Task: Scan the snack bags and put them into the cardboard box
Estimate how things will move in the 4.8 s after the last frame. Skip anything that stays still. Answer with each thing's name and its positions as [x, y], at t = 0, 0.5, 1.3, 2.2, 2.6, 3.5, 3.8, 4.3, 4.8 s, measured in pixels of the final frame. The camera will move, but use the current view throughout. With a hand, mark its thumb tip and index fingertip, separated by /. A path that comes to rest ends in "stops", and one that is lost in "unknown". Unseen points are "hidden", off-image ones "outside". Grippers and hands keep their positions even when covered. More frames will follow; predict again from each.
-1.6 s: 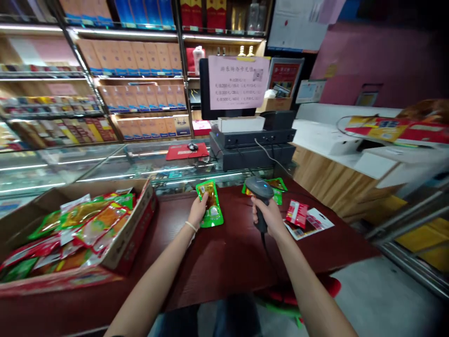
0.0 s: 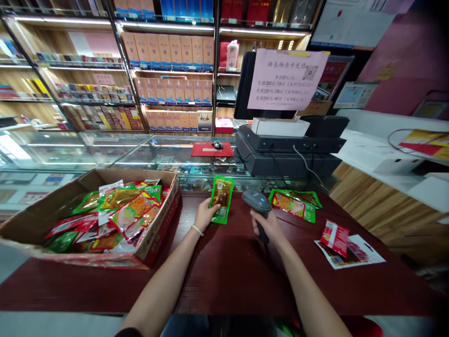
dark gray barcode scanner: [258, 207] [258, 210] [293, 221] [443, 293] [379, 259] [278, 214] [274, 218] [254, 226] [262, 225]
green snack bag with brown contents: [221, 199] [174, 168] [111, 227] stops
small red snack packet: [335, 238] [335, 238] [335, 238] [330, 235] [297, 228] [230, 217] [223, 216] [219, 207] [220, 204]
white and dark red snack bag: [352, 252] [352, 252] [352, 252] [352, 252] [315, 248] stops
left hand: [221, 206]/[220, 201] [155, 188]/[157, 182] [203, 200]/[204, 190] [337, 256]/[333, 245] [288, 235]/[286, 236] [221, 223]/[220, 218] [219, 224]/[217, 218] [213, 214]/[215, 209] [215, 209]/[217, 203]
right hand: [251, 212]/[255, 222] [249, 215]/[251, 218] [283, 226]/[283, 229] [419, 286]/[419, 298] [366, 259]/[365, 266] [270, 219]/[271, 221] [265, 221]/[267, 224] [248, 235]/[251, 227] [254, 233]/[260, 230]

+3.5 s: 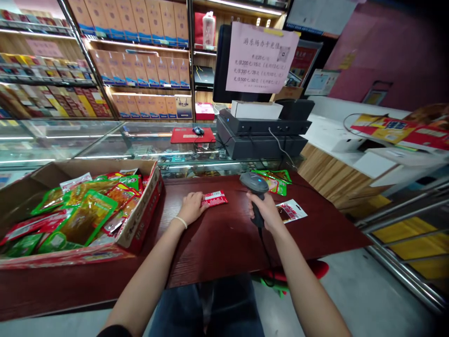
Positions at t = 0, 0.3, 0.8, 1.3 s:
dark gray barcode scanner: [255, 189] [251, 192] [234, 201] [241, 200]
small red snack packet: [214, 198] [207, 198] [202, 190] [203, 187]
left hand: [206, 205]/[204, 200] [204, 206]/[202, 200] [197, 197]/[199, 192] [198, 191]/[200, 186]
right hand: [248, 193]/[249, 196] [244, 196]/[246, 199] [229, 210]/[232, 203] [235, 207]/[240, 205]

